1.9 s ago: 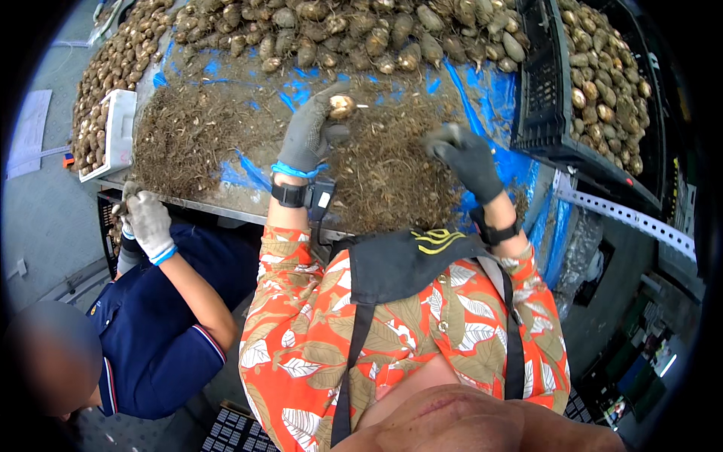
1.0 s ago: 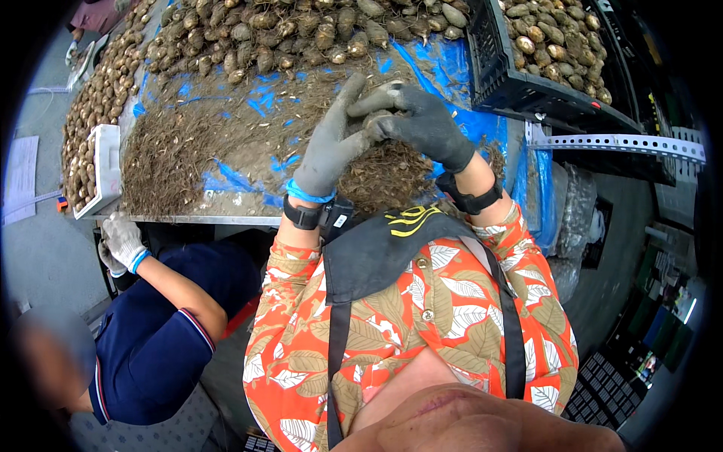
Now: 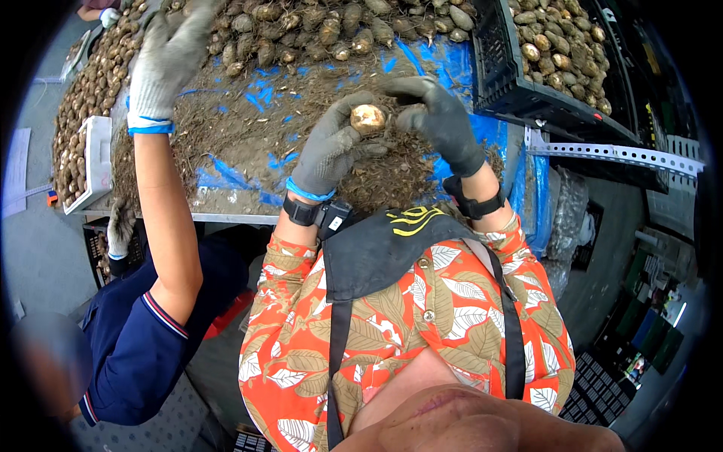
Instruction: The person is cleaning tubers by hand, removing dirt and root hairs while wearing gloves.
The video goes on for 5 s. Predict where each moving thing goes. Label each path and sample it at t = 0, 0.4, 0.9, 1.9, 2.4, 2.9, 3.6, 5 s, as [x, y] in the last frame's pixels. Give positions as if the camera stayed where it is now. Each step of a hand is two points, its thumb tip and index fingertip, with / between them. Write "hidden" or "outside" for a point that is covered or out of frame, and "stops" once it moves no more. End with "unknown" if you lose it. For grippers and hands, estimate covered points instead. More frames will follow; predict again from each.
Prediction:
brown taro tuber with pale cut end: [367, 119] [357, 102] [353, 102] [370, 104] [372, 110] [366, 103] [370, 107] [377, 120]
left hand: [355, 131]/[367, 95] [351, 107]/[346, 83] [357, 112]/[347, 84] [369, 124]/[356, 85] [361, 120]/[370, 85] [346, 99]/[363, 86] [369, 119]/[365, 90] [374, 133]/[372, 102]
right hand: [396, 113]/[389, 98] [383, 163]/[375, 162] [384, 152]/[379, 148] [384, 126]/[376, 112] [381, 120]/[369, 100] [398, 115]/[392, 90] [396, 107]/[385, 103] [404, 88]/[397, 86]

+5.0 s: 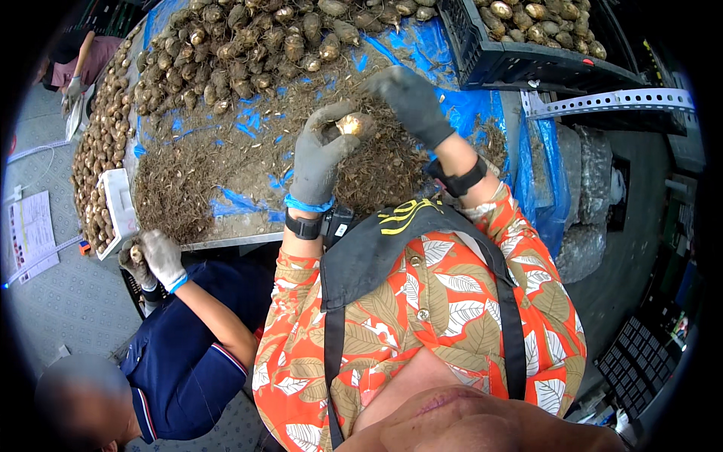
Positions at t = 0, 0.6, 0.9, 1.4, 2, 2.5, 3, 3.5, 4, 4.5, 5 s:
brown taro tuber with pale cut end: [355, 125] [359, 125] [356, 124] [348, 126] [344, 139] hidden hidden hidden hidden hidden hidden
oval hairy taro tuber: [262, 80] [262, 80] [262, 80] [262, 80] hidden hidden [246, 95] [288, 98] [361, 126] [369, 137] [373, 141]
left hand: [354, 140]/[347, 108] [359, 139]/[336, 95] [360, 138]/[331, 86] [352, 136]/[317, 89] [348, 147]/[332, 105] [226, 150]/[234, 141] [262, 95]/[251, 86] [295, 103]/[279, 90] [361, 148]/[361, 119] [368, 155]/[355, 120] [370, 157]/[359, 120]
right hand: [377, 86]/[371, 85] [380, 107]/[370, 102] [369, 124]/[355, 110] [369, 128]/[360, 107] [371, 123]/[362, 123] [403, 148]/[413, 155] [410, 157]/[415, 168] [415, 150]/[419, 157] [366, 133]/[341, 105] [375, 123]/[352, 109] [385, 115]/[372, 110]

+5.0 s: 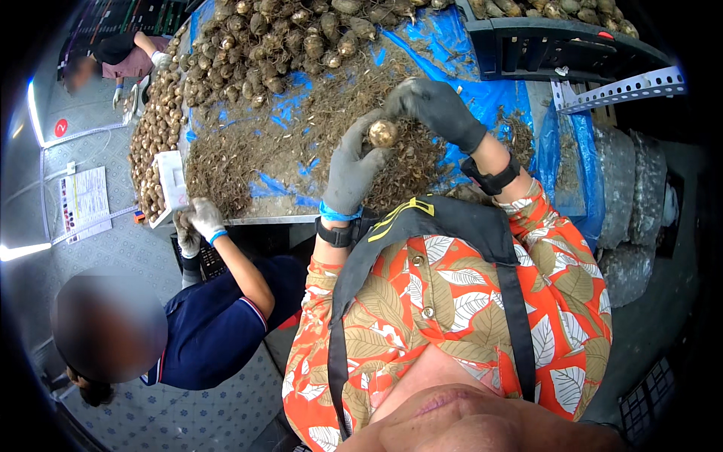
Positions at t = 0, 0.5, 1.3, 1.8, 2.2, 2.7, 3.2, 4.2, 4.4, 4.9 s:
oval hairy taro tuber: [382, 133] [373, 125] [364, 118] [370, 119] [377, 119] [381, 123] [375, 117] [370, 107] [369, 111] [349, 115]
left hand: [385, 150]/[376, 113] [382, 143]/[377, 117] [373, 138]/[349, 97] [370, 140]/[360, 100] [383, 135]/[367, 93] [373, 140]/[370, 101] [374, 137]/[363, 96] [358, 122]/[360, 93] [361, 117]/[361, 94] [349, 124]/[344, 97]
right hand: [400, 108]/[391, 103] [389, 150]/[374, 151] [405, 129]/[402, 123] [390, 141]/[372, 97] [383, 137]/[381, 98] [391, 143]/[384, 106] [392, 137]/[372, 98] [392, 116]/[381, 87] [387, 126]/[368, 98] [417, 135]/[421, 126]

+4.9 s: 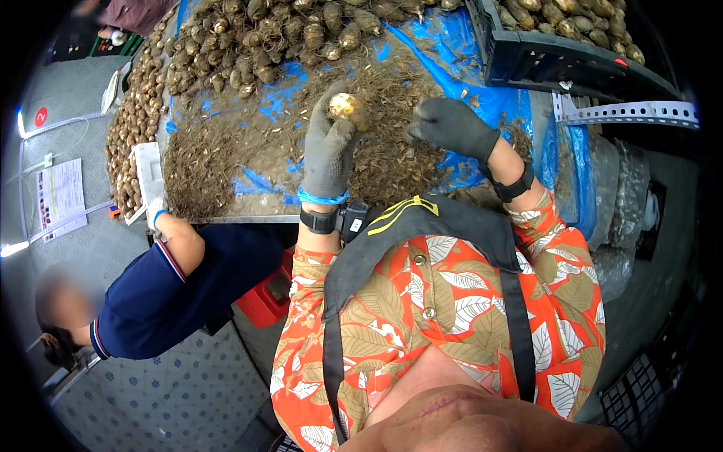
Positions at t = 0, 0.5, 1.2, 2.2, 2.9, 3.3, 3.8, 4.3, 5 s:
oval hairy taro tuber: [347, 110] [341, 109] [359, 119] [367, 112] [373, 123] [373, 121] [389, 122] [388, 126] [378, 118]
left hand: [349, 118]/[343, 90] [347, 119]/[334, 93] [368, 138]/[356, 102] [366, 119]/[338, 85] [366, 123]/[369, 102] [376, 130]/[348, 87] [383, 136]/[370, 100] [383, 143]/[360, 90] [376, 132]/[335, 80]
right hand: [413, 135]/[417, 126] [392, 169]/[386, 166] [381, 118]/[371, 102] [384, 118]/[368, 93] [390, 102]/[384, 95] [385, 118]/[367, 102] [408, 82]/[396, 79] [412, 89]/[401, 85] [419, 78]/[410, 87]

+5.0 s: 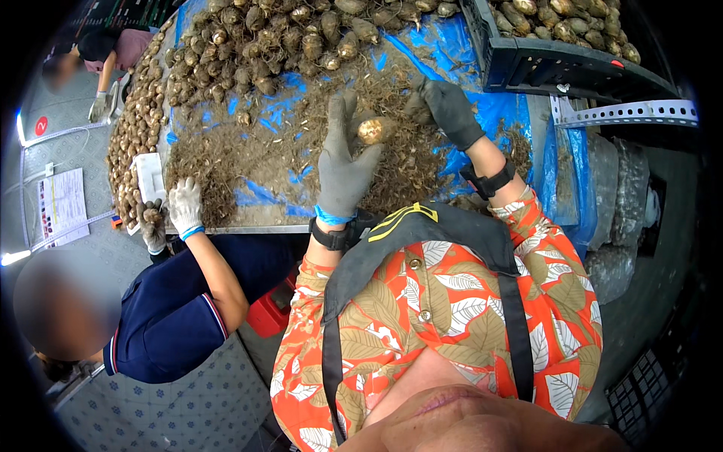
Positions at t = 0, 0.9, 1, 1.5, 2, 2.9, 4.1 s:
oval hairy taro tuber: [376, 130] [367, 161] [341, 165] hidden hidden hidden hidden
round taro tuber with white tip: [330, 61] [330, 61] [330, 61] [330, 61] [326, 73] [337, 112] [338, 119]
left hand: [375, 143]/[332, 94] [356, 151]/[369, 145] [328, 149]/[342, 146] [244, 108]/[251, 107] [323, 79]/[322, 57] [336, 132]/[331, 94] [352, 150]/[338, 90]
right hand: [415, 87]/[407, 96] [394, 140]/[391, 140] [409, 143]/[405, 145] [409, 152]/[406, 153] [419, 144]/[421, 144] [375, 138]/[372, 119] [348, 138]/[337, 87]

